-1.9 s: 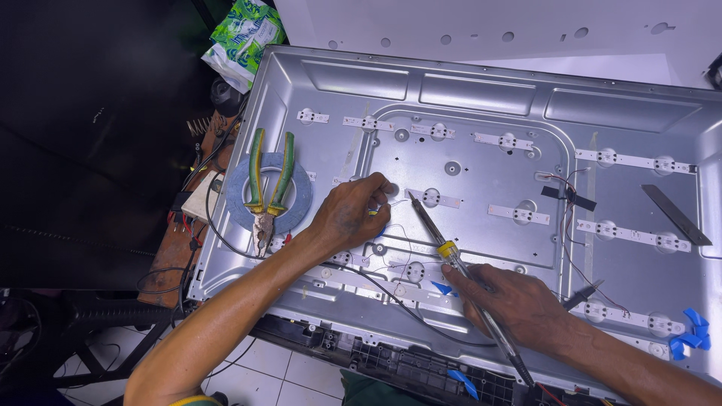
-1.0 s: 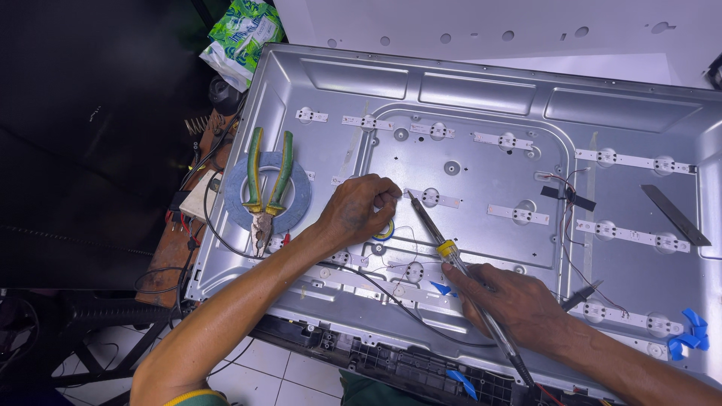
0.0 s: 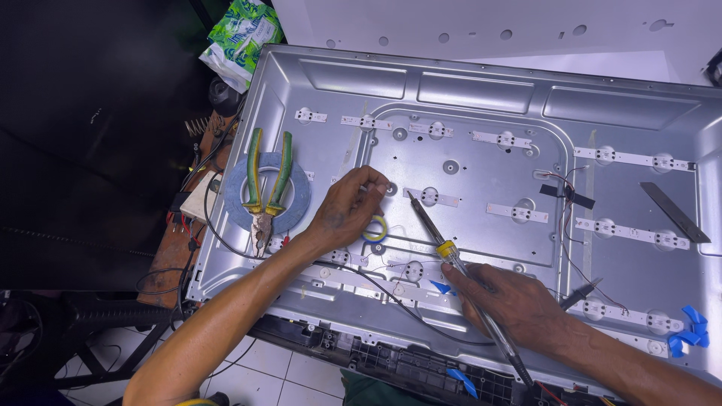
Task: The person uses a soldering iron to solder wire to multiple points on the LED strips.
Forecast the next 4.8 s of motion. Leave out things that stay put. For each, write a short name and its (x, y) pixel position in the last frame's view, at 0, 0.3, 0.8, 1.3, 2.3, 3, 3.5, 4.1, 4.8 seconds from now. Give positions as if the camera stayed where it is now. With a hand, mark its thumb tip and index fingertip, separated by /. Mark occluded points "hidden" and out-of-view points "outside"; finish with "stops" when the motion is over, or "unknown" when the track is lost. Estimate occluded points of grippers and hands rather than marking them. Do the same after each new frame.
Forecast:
soldering iron with yellow collar: (447, 249) (446, 248) (447, 251) (445, 249) (506, 267) (500, 265) stops
small yellow and blue solder wire spool: (375, 229) hidden hidden hidden (417, 239) (423, 242) stops
left hand: (382, 186)/(387, 191) (381, 189)/(388, 190) (379, 191)/(392, 189) (369, 201)/(376, 190) (426, 209)/(440, 208) (434, 212)/(447, 209) stops
right hand: (466, 293)/(447, 271) (464, 295)/(446, 269) (465, 296)/(448, 271) (462, 293)/(445, 269) (524, 318)/(513, 291) (517, 314)/(506, 287) stops

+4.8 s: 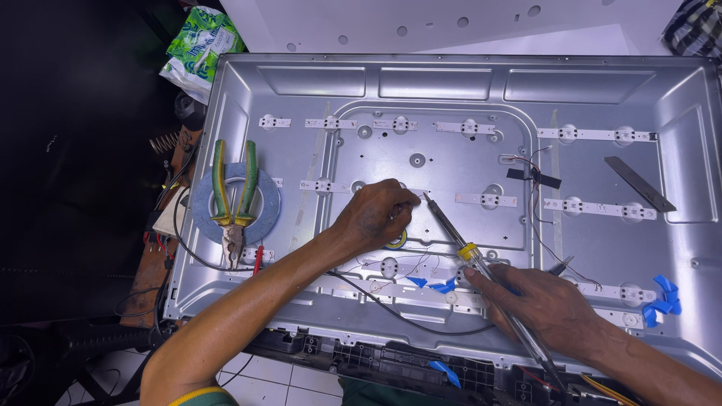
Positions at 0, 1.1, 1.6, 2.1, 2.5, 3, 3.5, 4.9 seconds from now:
left hand: (406, 209)/(419, 203) (409, 210)/(419, 204) (404, 207)/(410, 199) (406, 210)/(413, 198) (408, 208)/(416, 197) (407, 209)/(415, 194) (408, 209)/(414, 194) (408, 218)/(393, 219)

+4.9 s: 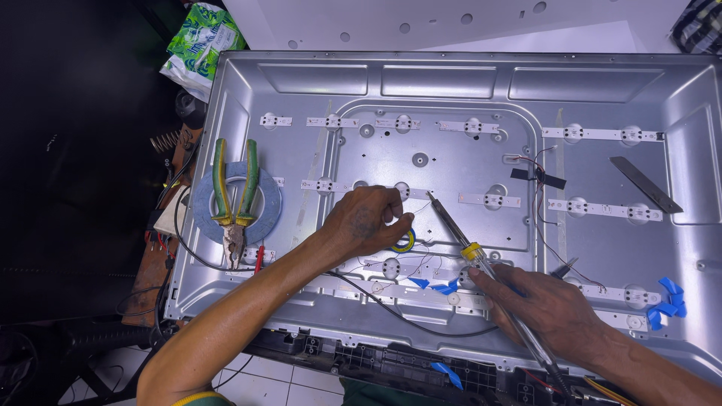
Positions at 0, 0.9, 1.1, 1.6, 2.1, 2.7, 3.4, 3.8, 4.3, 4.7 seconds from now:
soldering iron with yellow collar: (472, 251) (471, 254) (472, 254) (471, 255) (470, 253) (471, 256) (470, 255) (499, 247) (512, 264) (510, 262)
small yellow and blue solder wire spool: (403, 240) (398, 236) (401, 236) (400, 235) (401, 234) (400, 235) (400, 236) (399, 240) (433, 234) (434, 233)
left hand: (410, 219)/(396, 219) (403, 211)/(404, 209) (407, 211)/(408, 212) (405, 209)/(409, 208) (407, 209)/(411, 205) (405, 210)/(411, 206) (405, 211)/(410, 207) (405, 215)/(409, 211) (439, 207)/(446, 204) (442, 208)/(449, 204)
right hand: (495, 303)/(478, 273) (493, 309)/(478, 278) (492, 306)/(477, 276) (500, 302)/(479, 277) (501, 301)/(478, 275) (492, 308)/(477, 279) (494, 306)/(474, 278) (502, 306)/(499, 277) (528, 309)/(518, 283) (527, 305)/(516, 280)

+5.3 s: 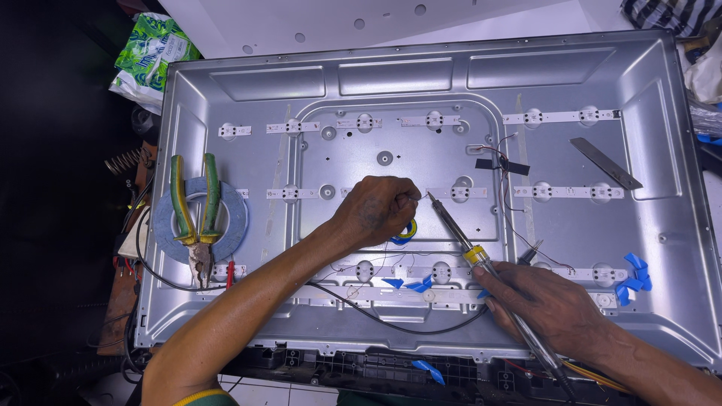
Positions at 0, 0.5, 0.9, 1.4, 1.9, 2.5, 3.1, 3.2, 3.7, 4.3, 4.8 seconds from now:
small yellow and blue solder wire spool: (405, 231) (407, 229) (410, 228) (406, 231) (407, 235) (411, 228) (412, 228) (412, 228) (412, 225) (406, 229) (382, 230)
left hand: (408, 204)/(416, 200) (411, 202)/(418, 199) (413, 201)/(421, 197) (411, 209)/(410, 198) (410, 213)/(402, 214) (411, 203)/(407, 212) (414, 205)/(412, 209) (417, 205)/(413, 208) (418, 202)/(417, 207) (408, 206)/(410, 208) (408, 191)/(408, 197)

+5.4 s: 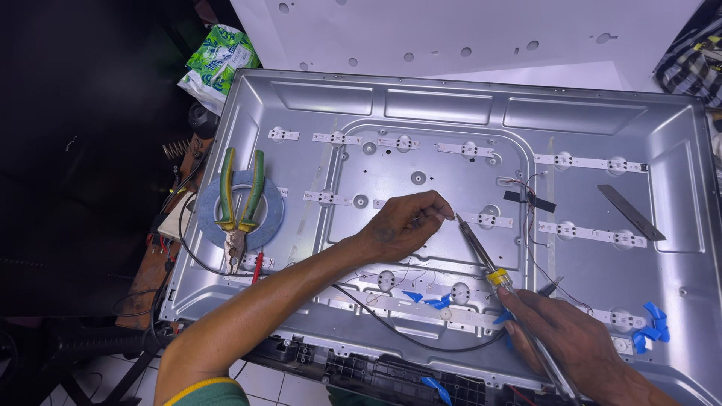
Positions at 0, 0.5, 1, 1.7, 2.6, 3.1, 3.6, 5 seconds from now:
soldering iron with yellow collar: (499, 279) (501, 277) (501, 278) (503, 279) (558, 301) (553, 294) stops
left hand: (437, 219)/(449, 221) (437, 214)/(439, 209) (435, 212)/(435, 209) (437, 215)/(437, 213) (491, 220)/(492, 217) (495, 222)/(502, 218) (501, 223)/(507, 216) (495, 221)/(512, 208)
right hand: (508, 325)/(504, 296) (516, 322)/(506, 297) (517, 323)/(506, 297) (517, 323)/(509, 295) (565, 349)/(564, 319) (555, 344)/(556, 314) (548, 342)/(553, 309) (552, 342)/(551, 307)

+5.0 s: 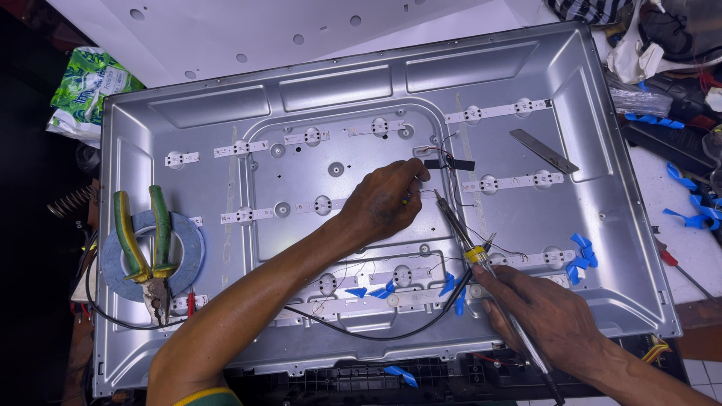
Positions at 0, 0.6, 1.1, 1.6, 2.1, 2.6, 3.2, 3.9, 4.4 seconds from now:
small yellow and blue solder wire spool: hidden hidden hidden hidden (399, 219) (396, 209) (393, 196) stops

